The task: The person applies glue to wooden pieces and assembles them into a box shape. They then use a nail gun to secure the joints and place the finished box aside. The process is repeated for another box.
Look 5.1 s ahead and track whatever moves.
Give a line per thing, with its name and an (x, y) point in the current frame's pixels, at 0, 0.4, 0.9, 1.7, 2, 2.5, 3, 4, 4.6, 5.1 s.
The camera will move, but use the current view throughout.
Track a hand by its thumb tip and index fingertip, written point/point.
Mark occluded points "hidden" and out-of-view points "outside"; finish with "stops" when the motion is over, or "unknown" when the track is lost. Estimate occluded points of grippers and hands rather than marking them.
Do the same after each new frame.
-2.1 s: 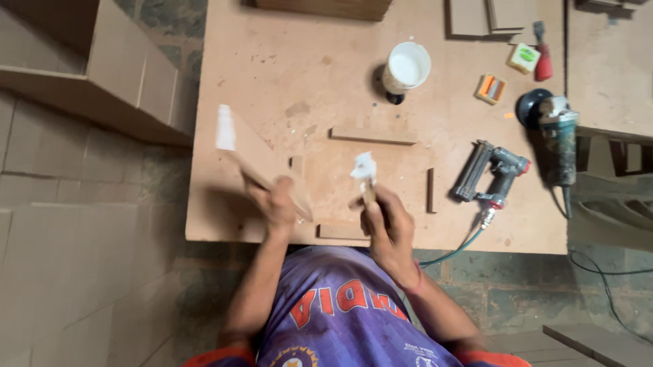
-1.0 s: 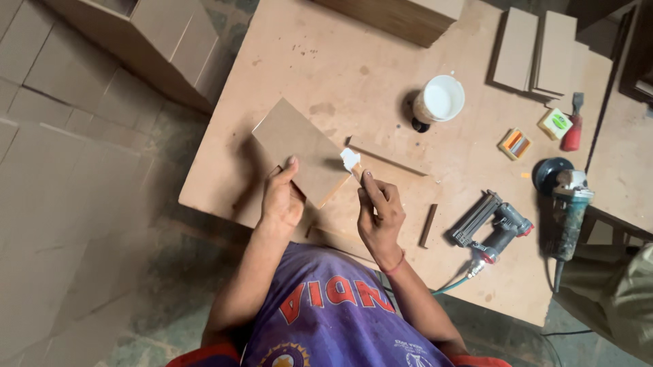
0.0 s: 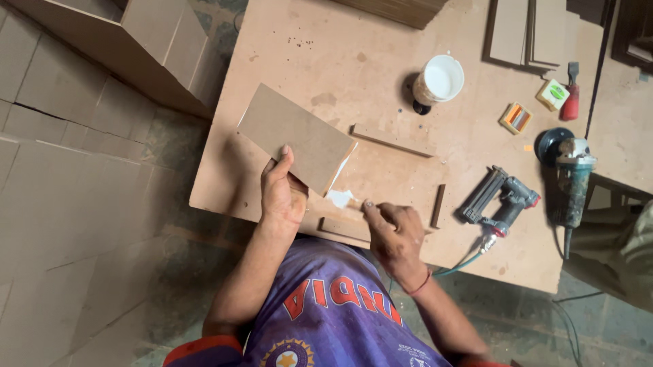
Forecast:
short MDF panel: (297, 139) (300, 137) (295, 141) (269, 156) (346, 161) (431, 205) (424, 199) stops
short MDF panel: hidden hidden hidden (254, 179) (309, 148) (249, 135) (266, 156) (288, 180) (286, 163) (286, 155)
wooden glue stick: (367, 209) (385, 189) (367, 221) (473, 84) (459, 84) stops
long MDF panel: hidden hidden hidden hidden hidden hidden hidden outside (331, 29) (371, 133)
left hand: (287, 149)/(293, 137) (292, 149)/(298, 138) (286, 151)/(288, 139) (276, 187)/(270, 170) (314, 182)/(309, 173) (259, 147)/(281, 157) (247, 190)/(272, 145) (288, 200)/(277, 177) (290, 174)/(277, 150) (295, 142)/(294, 107)
right hand: (370, 215)/(367, 204) (388, 195)/(385, 177) (375, 223)/(368, 205) (435, 77)/(437, 66) (356, 167)/(352, 147) (426, 204)/(436, 204) (422, 198)/(434, 195) (349, 1)/outside (361, 61)/(360, 50) (394, 146)/(392, 139)

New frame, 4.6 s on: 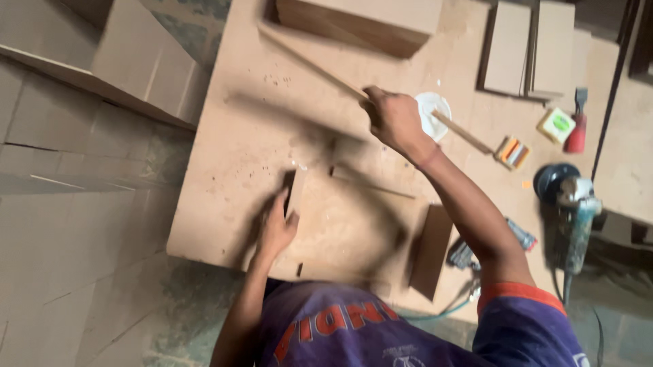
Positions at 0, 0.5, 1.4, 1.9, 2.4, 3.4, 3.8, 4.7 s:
short MDF panel: (432, 251) (432, 251) (431, 246) (424, 246) (428, 245) (420, 258) stops
short MDF panel: (294, 206) (295, 204) (298, 205) (302, 205) (302, 204) (282, 217) stops
long MDF panel: (342, 84) (380, 179) (376, 181) (373, 180) (375, 180) (368, 194) stops
left hand: (297, 212)/(284, 188) (302, 182)/(303, 147) (296, 181)/(299, 149) (293, 177)/(302, 147) (302, 187)/(300, 147) (261, 165)/(245, 145) (254, 174)/(246, 158) (280, 168)/(269, 152)
right hand: (371, 108)/(370, 97) (404, 188)/(401, 181) (431, 210)/(461, 197) (428, 221)/(436, 196) (425, 221)/(443, 196) (413, 157)/(438, 131) unknown

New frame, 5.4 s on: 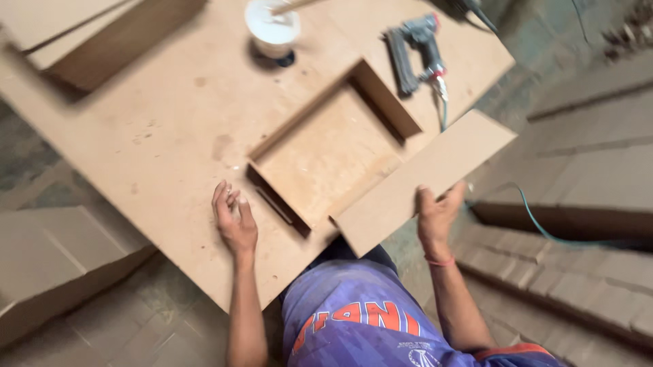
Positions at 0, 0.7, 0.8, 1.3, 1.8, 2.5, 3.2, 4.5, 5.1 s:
short MDF panel: (384, 101) (384, 101) (384, 101) (384, 101) (384, 101) (384, 101) (389, 145) (400, 153) (402, 155)
short MDF panel: (279, 199) (299, 211) (298, 212) (296, 216) (293, 214) (287, 213) (341, 234) stops
long MDF panel: (423, 182) (388, 208) (389, 209) (387, 208) (392, 207) (378, 212) (369, 230) (381, 231) (382, 233)
grey and red pneumatic nail gun: (414, 53) (414, 53) (414, 53) (414, 53) (414, 53) (414, 53) (414, 53) (459, 102) (492, 143)
left hand: (246, 199)/(232, 185) (330, 276)/(324, 240) (331, 274)/(324, 241) (333, 272)/(325, 247) (334, 268)/(327, 250) (339, 262)/(326, 232) (408, 195)/(419, 165) (422, 187)/(422, 165) (423, 190)/(422, 169)
right hand: (423, 184)/(436, 174) (397, 199)/(408, 189) (397, 200)/(409, 189) (395, 198)/(409, 190) (383, 204)/(409, 181) (433, 180)/(434, 168) (423, 182)/(419, 178) (445, 117)/(448, 106) (463, 151)/(458, 151)

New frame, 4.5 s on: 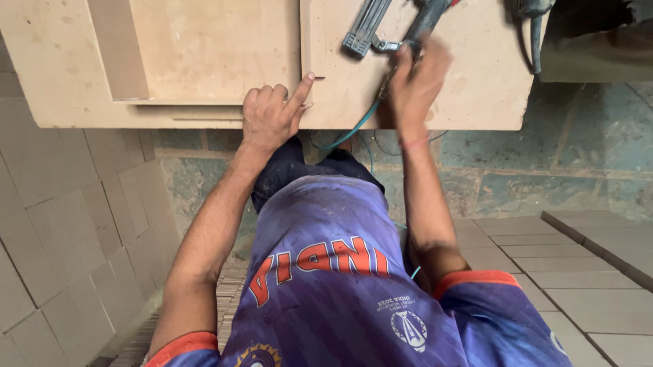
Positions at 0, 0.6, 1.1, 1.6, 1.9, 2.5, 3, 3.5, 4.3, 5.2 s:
short MDF panel: (304, 41) (307, 46) (306, 50) (307, 49) (306, 50) (309, 49) (308, 50) (315, 50) stops
grey and red pneumatic nail gun: (398, 18) (387, 103) (356, 125) (356, 126) (357, 128) (359, 129) (362, 129) (355, 116) (342, 148) (344, 149)
left hand: (306, 105)/(313, 73) (307, 110)/(313, 80) (306, 108)/(312, 79) (306, 109)/(313, 79) (306, 110)/(314, 79) (298, 112)/(312, 79) (299, 110)/(313, 79) (282, 127)/(285, 118) (321, 149)/(315, 141) (319, 151)/(311, 137)
right hand: (400, 52)/(412, 40) (387, 110)/(386, 109) (360, 134)/(355, 129) (361, 137)/(356, 130) (359, 142)/(355, 131) (363, 147)/(356, 134) (365, 149)/(359, 136) (355, 142)/(363, 97) (350, 190)/(338, 147) (353, 197)/(339, 147)

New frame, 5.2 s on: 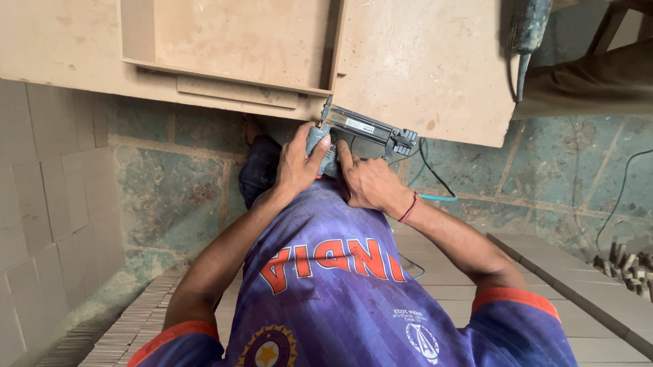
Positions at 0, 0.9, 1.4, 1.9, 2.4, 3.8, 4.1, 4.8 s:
short MDF panel: (335, 37) (335, 37) (326, 38) (343, 31) (346, 20) (353, 22) (355, 20) (354, 28)
grey and red pneumatic nail gun: (355, 140) (401, 93) (414, 25) outside (390, 0) (390, 12) stops
left hand: (326, 139)/(316, 123) (298, 59)/(296, 44) outside outside outside outside outside outside
right hand: (352, 190)/(344, 138) (407, 124)/(421, 84) (420, 25)/(420, 34) outside (397, 12)/(392, 2) (397, 24)/(392, 12) stops

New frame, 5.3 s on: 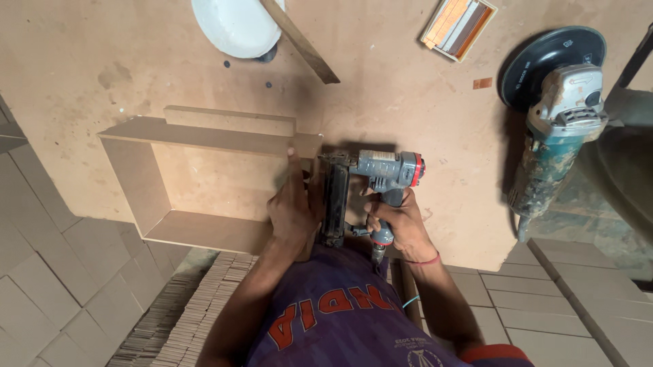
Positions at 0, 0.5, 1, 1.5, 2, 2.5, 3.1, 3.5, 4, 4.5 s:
short MDF panel: (309, 229) (309, 227) (310, 200) (321, 171) (323, 170) (325, 171) (325, 173) (324, 173) (291, 182) (292, 196)
short MDF panel: (137, 186) (137, 186) (137, 186) (137, 186) (137, 186) (137, 186) (137, 186) (137, 186) (137, 186) (153, 169)
long MDF panel: (211, 138) (213, 134) (204, 135) (196, 128) (196, 126) (200, 126) (205, 128) (205, 128) (190, 110) (221, 124)
long MDF panel: (222, 232) (222, 232) (222, 232) (222, 232) (222, 232) (222, 232) (222, 232) (222, 232) (222, 232) (233, 222)
grey and red pneumatic nail gun: (369, 190) (368, 189) (385, 150) (368, 80) (370, 80) (376, 86) (376, 92) (380, 89) (378, 113) (295, 203)
left hand: (311, 174)/(288, 149) (314, 169)/(295, 145) (312, 168)/(295, 145) (322, 169)/(301, 140) (322, 170)/(302, 142) (323, 173)/(306, 144) (325, 175)/(307, 145) (324, 174)/(305, 145) (180, 149)/(129, 129) (156, 144)/(131, 112)
right hand: (370, 208)/(368, 193) (367, 208)/(366, 193) (394, 171)/(385, 155) (371, 82)/(371, 78) (372, 80)/(370, 79) (389, 92)/(382, 91) (393, 101)/(388, 101) (400, 96)/(399, 95) (378, 138)/(382, 119) (295, 235)/(310, 231)

